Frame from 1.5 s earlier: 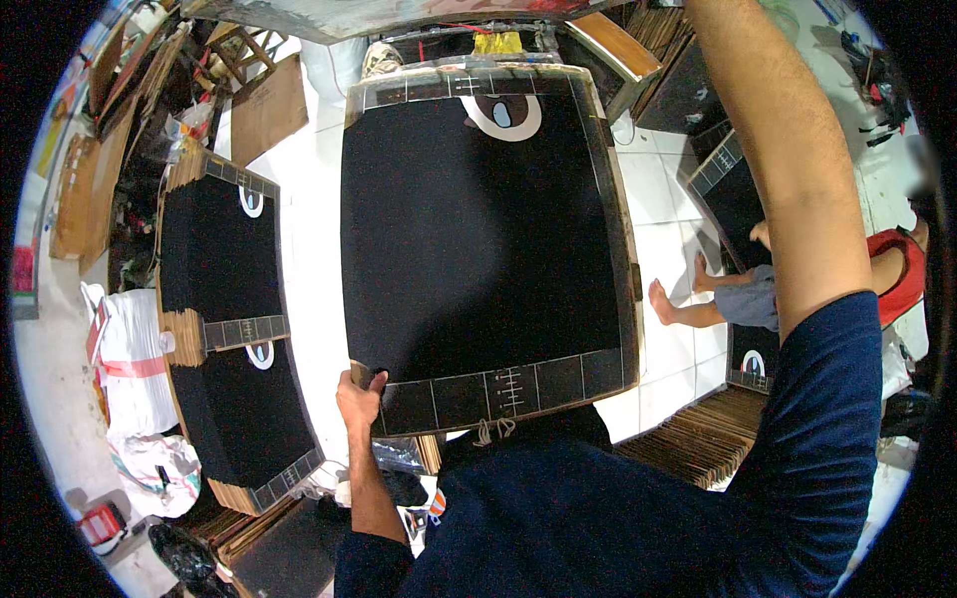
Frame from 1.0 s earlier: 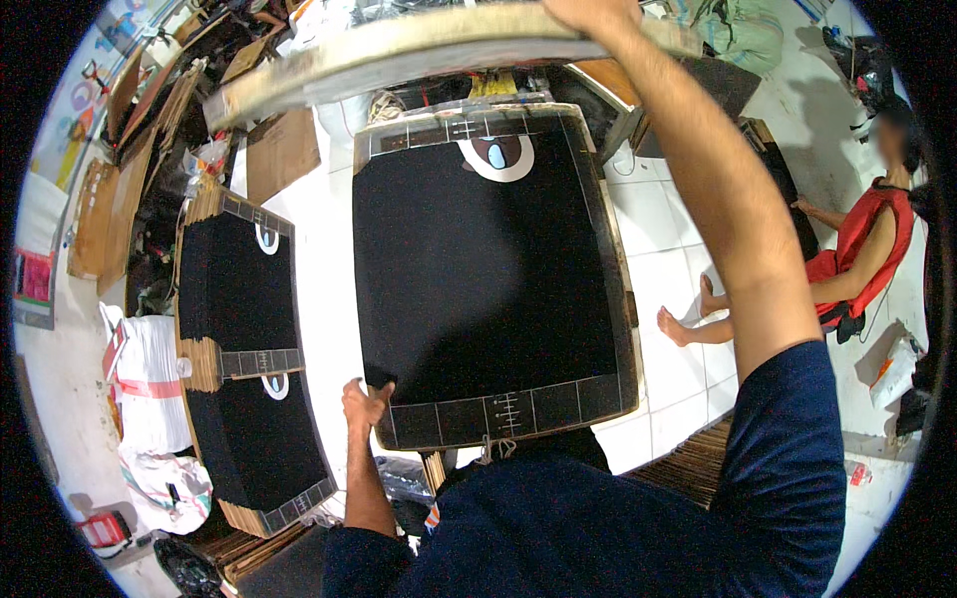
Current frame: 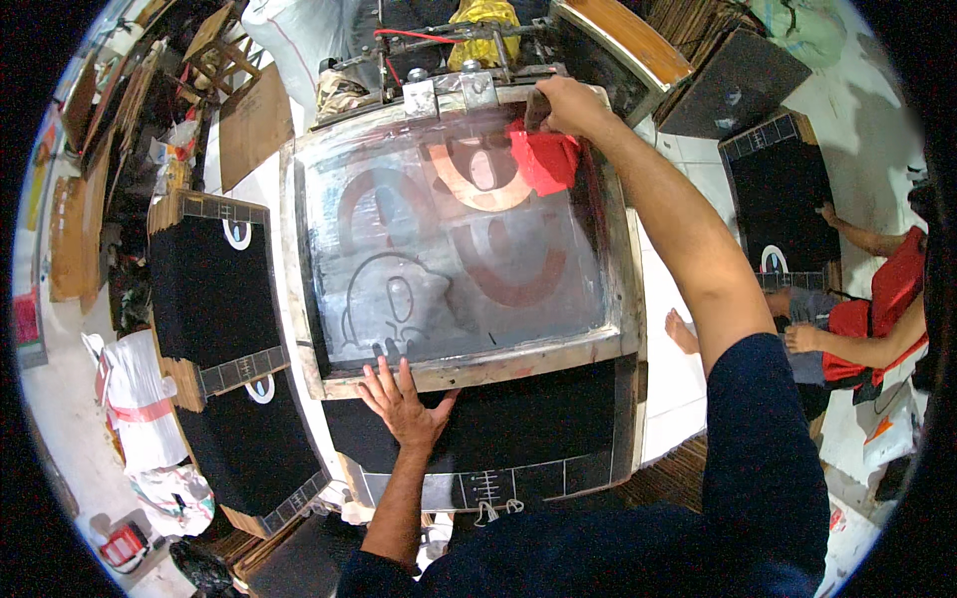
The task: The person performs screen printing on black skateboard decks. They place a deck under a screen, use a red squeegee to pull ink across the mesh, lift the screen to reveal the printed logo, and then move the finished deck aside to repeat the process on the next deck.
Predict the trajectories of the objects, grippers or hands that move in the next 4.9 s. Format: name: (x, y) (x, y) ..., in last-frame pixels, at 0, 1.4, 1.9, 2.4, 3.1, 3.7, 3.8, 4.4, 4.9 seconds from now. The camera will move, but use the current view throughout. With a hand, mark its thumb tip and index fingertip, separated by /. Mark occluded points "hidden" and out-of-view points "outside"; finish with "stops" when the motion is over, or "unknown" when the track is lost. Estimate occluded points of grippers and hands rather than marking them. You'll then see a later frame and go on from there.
wooden-framed printing screen: (456, 244) (457, 236) (454, 238) (442, 212) outside outside outside outside (397, 17)
small dark squeegee: (537, 109) (556, 152) (538, 89) (538, 109) stops
board with black printed fabric: hidden hidden hidden hidden hidden (277, 442) (238, 460) (295, 405) (468, 359)
left hand: (455, 387)/(403, 357) (422, 395)/(406, 370) (422, 392)/(405, 368) (378, 387)/(312, 352) (425, 451)/(423, 450) (250, 457)/(259, 465) (215, 503)/(221, 506) (254, 505)/(270, 510) (376, 436)/(354, 435)
right hand: (552, 124)/(537, 96) (569, 159)/(556, 136) (548, 101)/(549, 66) (549, 312)/(583, 278) outside unknown

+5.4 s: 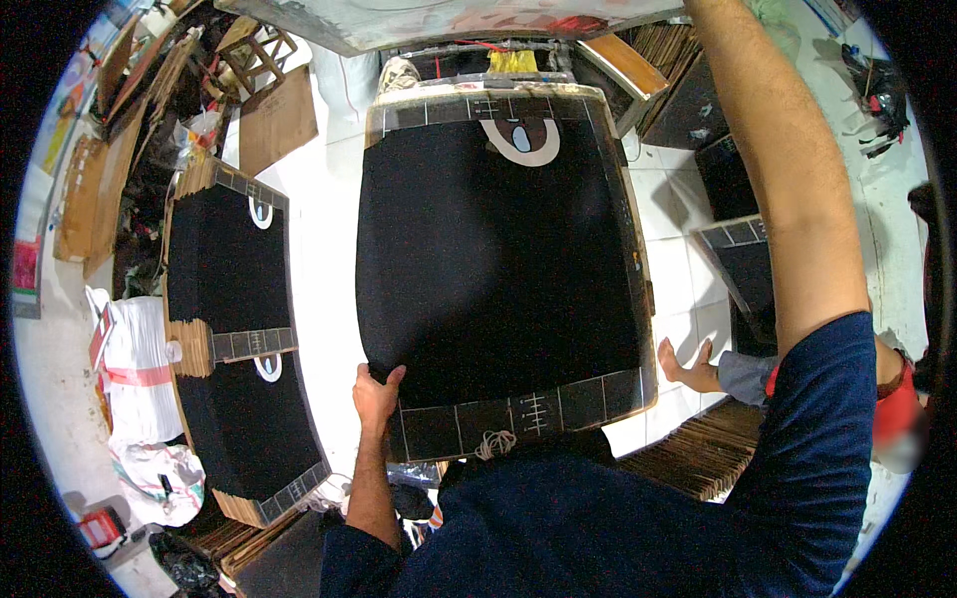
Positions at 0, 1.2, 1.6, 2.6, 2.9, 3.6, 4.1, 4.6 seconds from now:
wooden-framed printing screen: (456, 18) hidden (424, 32) (498, 192) (492, 193) stops
small dark squeegee: (574, 36) (574, 36) (574, 36) (574, 36) (560, 78) (562, 96) (567, 128) (572, 121)
board with black printed fabric: (501, 269) (500, 272) (501, 264) (529, 275) stops
left hand: (403, 368)/(372, 368) (395, 370)/(363, 365) (398, 368)/(362, 367) (435, 306)/(421, 311) (479, 319)/(438, 283) (481, 320)/(438, 286) (474, 311)/(443, 280) (464, 306)/(450, 279)

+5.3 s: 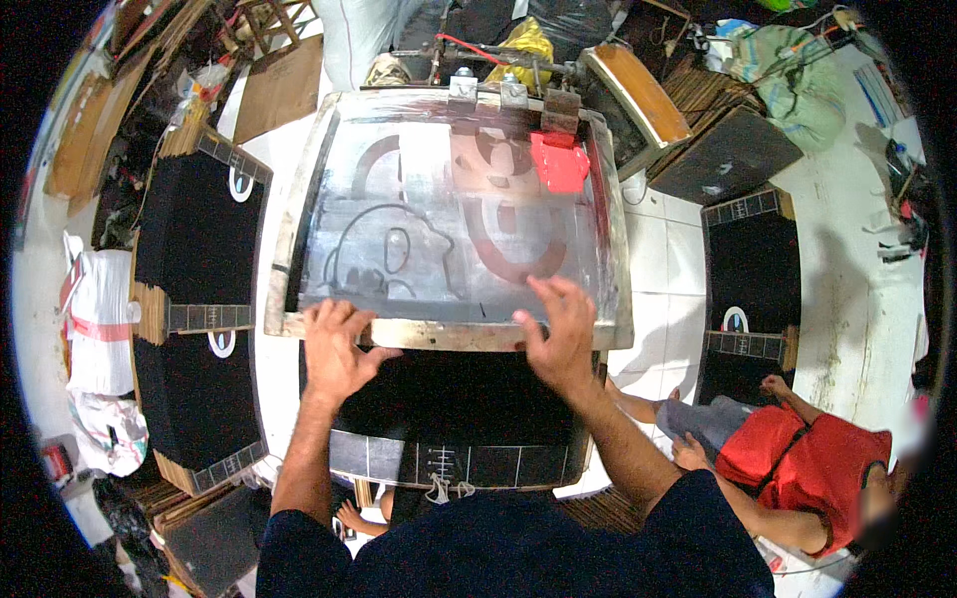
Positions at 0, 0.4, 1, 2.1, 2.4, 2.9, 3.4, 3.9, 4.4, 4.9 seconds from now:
wooden-framed printing screen: (452, 212) (456, 67) (494, 15) outside (457, 18) (453, 28) (448, 30) (460, 213) (455, 225) (455, 225)
small dark squeegee: (561, 112) (561, 112) (561, 112) (561, 112) (561, 112) (561, 112) (561, 112) (561, 112) (545, 114) (549, 132)
board with black printed fabric: hidden hidden (375, 421) (203, 354) (374, 328) (453, 310) (452, 300) (447, 382) stops
left hand: (397, 351)/(371, 314) (243, 284)/(200, 272) (374, 446)/(357, 436) (159, 498)/(175, 509) (271, 420)/(268, 431) (331, 399)/(307, 402) (331, 384)/(298, 378) (289, 298)/(326, 289) (421, 352)/(386, 311) (416, 355)/(387, 315)
right hand: (526, 298)/(543, 264) (629, 7)/(651, 19) outside outside outside outside outside (523, 282)/(534, 262) (557, 118)/(555, 86) (564, 143)/(557, 127)

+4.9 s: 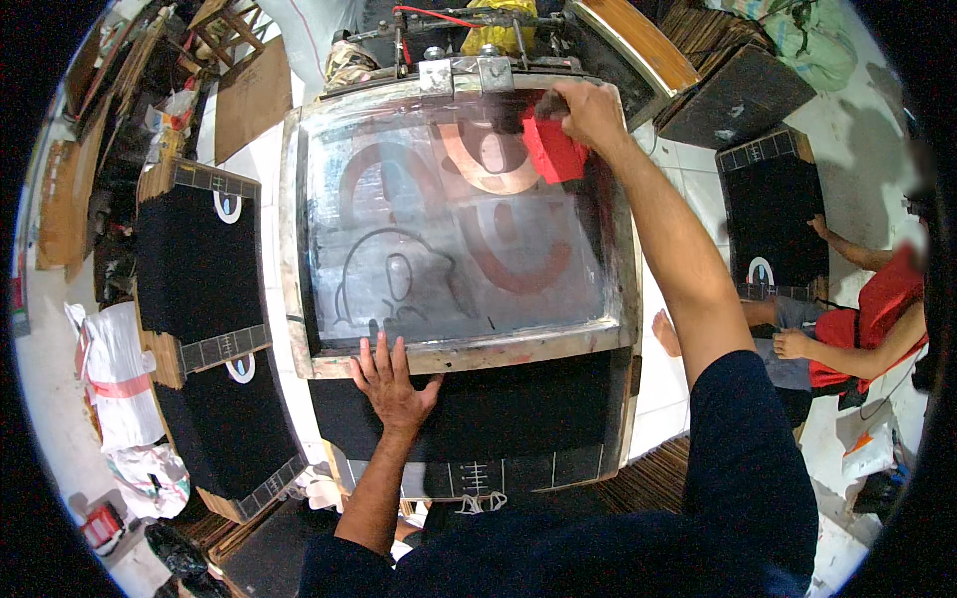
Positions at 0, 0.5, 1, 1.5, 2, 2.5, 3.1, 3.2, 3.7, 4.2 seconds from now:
wooden-framed printing screen: (458, 224) (458, 224) (452, 222) (450, 226) (433, 218) outside outside outside outside outside
small dark squeegee: (550, 105) (554, 105) (565, 134) (552, 78) (544, 96) hidden hidden hidden hidden hidden
board with black printed fabric: hidden hidden hidden hidden hidden (390, 436) (388, 378) (382, 379) (203, 468) (251, 395)
left hand: (437, 371)/(399, 338) (439, 368)/(400, 338) (418, 372)/(403, 345) (425, 374)/(403, 347) (426, 379)/(393, 341) (369, 431)/(372, 428) (399, 456)/(398, 453) (374, 452)/(379, 453) (175, 550)/(180, 550) (221, 519)/(238, 534)
right hand: (568, 113)/(557, 96) (566, 116)/(561, 100) (579, 140)/(573, 122) (556, 95)/(543, 64) (550, 310)/(561, 273) outside outside outside unknown

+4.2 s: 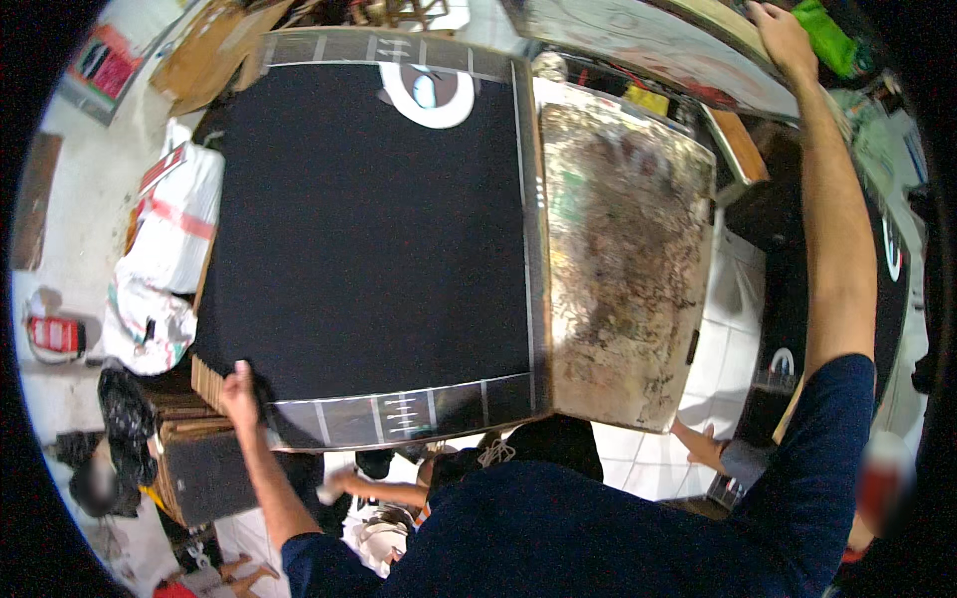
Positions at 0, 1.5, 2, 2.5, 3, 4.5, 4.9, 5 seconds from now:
wooden-framed printing screen: (658, 45) hidden (553, 33) (586, 45) (633, 20) (606, 15) (645, 83) (633, 146)
board with black printed fabric: (381, 242) (584, 266) (588, 264) (584, 263) (609, 294) stops
left hand: (238, 361)/(244, 388) (435, 325)/(408, 328) (441, 325)/(408, 330) (440, 326)/(408, 320) (507, 233)/(469, 195) (664, 365)/(681, 330) (653, 241)/(644, 215) (530, 183)/(539, 165)

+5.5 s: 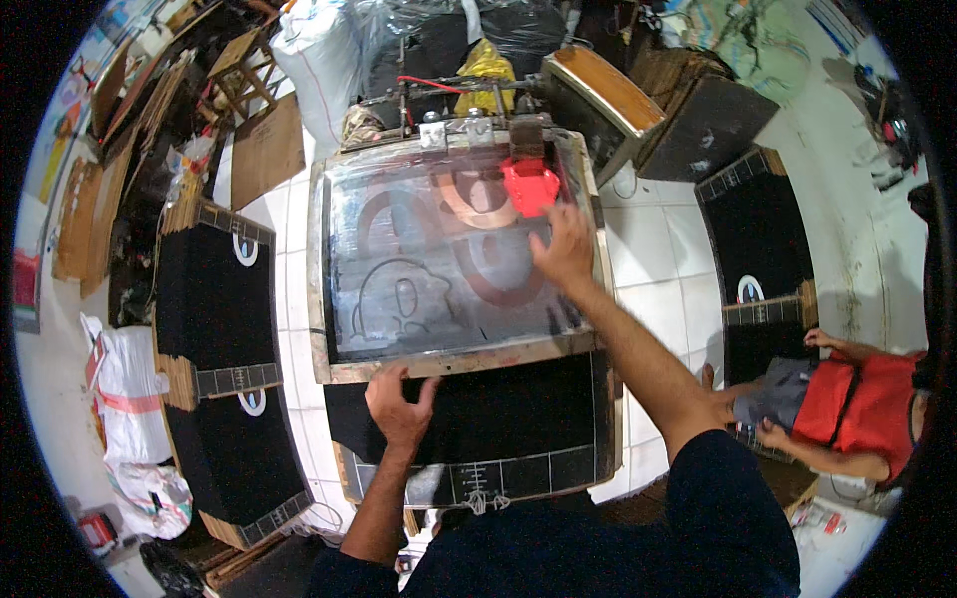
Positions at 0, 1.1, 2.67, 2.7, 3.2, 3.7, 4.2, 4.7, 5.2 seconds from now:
wooden-framed printing screen: (456, 251) (447, 256) (446, 262) (445, 257) (459, 252) (467, 228) (451, 107) (435, 88) (439, 83)
small dark squeegee: (526, 138) (507, 155) (533, 179) (531, 169) (547, 134) (547, 134) hidden hidden hidden
left hand: (437, 382)/(400, 364) (456, 387)/(419, 355) (434, 385)/(420, 359) (433, 384)/(420, 358) (436, 381)/(414, 356) (389, 338)/(332, 301) (378, 439)/(342, 424) stops
right hand: (534, 235)/(542, 206) (555, 167)/(551, 154) (557, 182)/(545, 163) (552, 175)/(541, 155) (531, 222)/(533, 197) (521, 268)/(545, 241) (544, 72)/(560, 80) (545, 20)/(560, 28) (542, 12)/(563, 17)

